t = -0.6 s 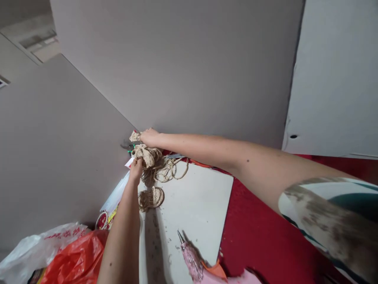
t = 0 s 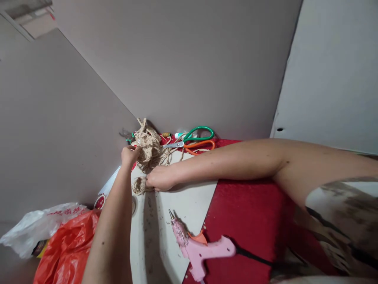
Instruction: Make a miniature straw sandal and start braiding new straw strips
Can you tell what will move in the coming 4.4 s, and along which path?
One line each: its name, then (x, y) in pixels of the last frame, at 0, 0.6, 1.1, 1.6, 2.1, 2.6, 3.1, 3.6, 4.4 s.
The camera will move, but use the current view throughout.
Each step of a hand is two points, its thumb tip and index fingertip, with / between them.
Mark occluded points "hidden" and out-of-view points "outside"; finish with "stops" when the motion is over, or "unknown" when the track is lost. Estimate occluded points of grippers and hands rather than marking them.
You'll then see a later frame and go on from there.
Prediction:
small straw rope coil: (142, 185) (144, 131) (146, 143) hidden hidden hidden hidden hidden hidden
pink hot glue gun: (198, 249) (198, 249) (198, 249) (198, 249) (198, 249) (191, 250) (187, 213) (200, 197) (200, 197)
left hand: (140, 149)/(137, 150) (126, 132)/(125, 133) (136, 207)/(135, 209) (131, 255)/(141, 254) outside outside/(147, 279) (147, 273)/(146, 267) outside/(147, 283) (117, 263)/(118, 262)
right hand: (157, 188)/(154, 188) (157, 138)/(155, 137) (156, 154)/(161, 151) (133, 261)/(137, 270) outside (177, 248)/(171, 221) (196, 209)/(178, 194) (167, 202)/(154, 193) (124, 253)/(115, 248)

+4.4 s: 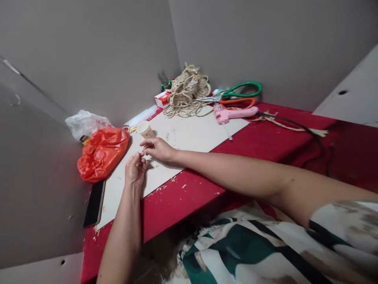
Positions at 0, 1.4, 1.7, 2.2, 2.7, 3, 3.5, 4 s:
left hand: (140, 153)/(139, 154) (145, 154)/(146, 158) (139, 152)/(144, 158) (140, 152)/(141, 157) (140, 150)/(141, 157) (131, 151)/(134, 160) (141, 151)/(144, 159) (152, 153)/(153, 160)
right hand: (145, 151)/(139, 148) (145, 155)/(141, 147) (142, 154)/(141, 147) (141, 155)/(138, 148) (141, 157)/(137, 152) (137, 162)/(135, 155) (134, 138)/(133, 117) (139, 134)/(136, 122)

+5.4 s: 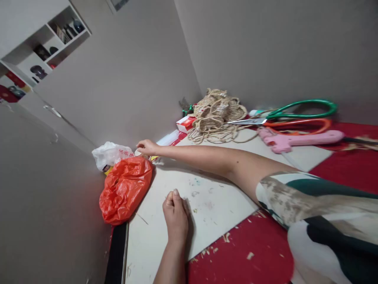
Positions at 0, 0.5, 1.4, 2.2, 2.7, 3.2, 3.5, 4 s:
left hand: (175, 190)/(181, 207) (166, 188)/(168, 196) (149, 192)/(163, 191) (146, 190)/(162, 184) (132, 192)/(155, 184) (159, 191)/(152, 186) (147, 191)/(149, 193) (142, 192)/(148, 201)
right hand: (138, 151)/(136, 149) (150, 175)/(149, 174) (152, 184)/(164, 189) (150, 175)/(163, 181) (145, 172)/(160, 182) (158, 137)/(167, 148) (166, 161)/(169, 164) outside

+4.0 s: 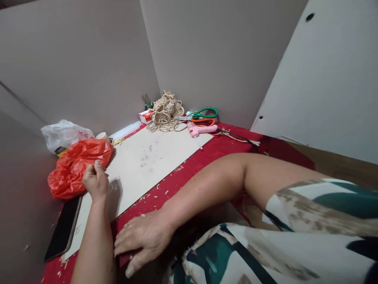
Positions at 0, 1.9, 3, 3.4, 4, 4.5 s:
right hand: (127, 269)/(115, 254) (123, 174)/(112, 159) (130, 184)/(122, 167) (128, 194)/(114, 173) (133, 183)/(126, 172) (133, 183)/(124, 170)

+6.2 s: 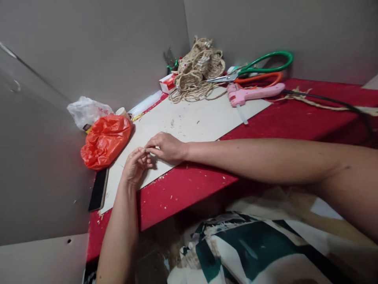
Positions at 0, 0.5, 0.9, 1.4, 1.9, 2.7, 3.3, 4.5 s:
left hand: (147, 150)/(146, 153) (150, 146)/(152, 154) (145, 147)/(145, 151) (147, 147)/(145, 154) (147, 146)/(146, 153) (142, 146)/(141, 150) (135, 141)/(135, 149) (139, 147)/(137, 156)
right hand: (147, 150)/(145, 152) (151, 146)/(149, 152) (152, 136)/(152, 141) (143, 144)/(147, 146) (141, 146)/(147, 148) (144, 144)/(145, 142) (142, 152)/(146, 152) (146, 148)/(147, 152)

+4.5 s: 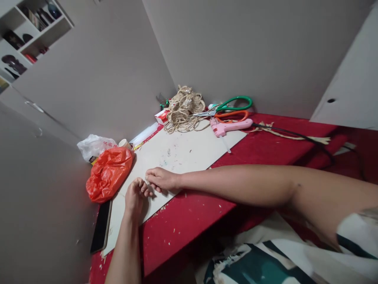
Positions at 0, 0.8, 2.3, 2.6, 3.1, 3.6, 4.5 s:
left hand: (141, 179)/(140, 188) (148, 177)/(147, 181) (153, 185)/(159, 182) (155, 185)/(161, 184) (152, 182)/(155, 185) (145, 180)/(147, 189) (145, 179)/(148, 190)

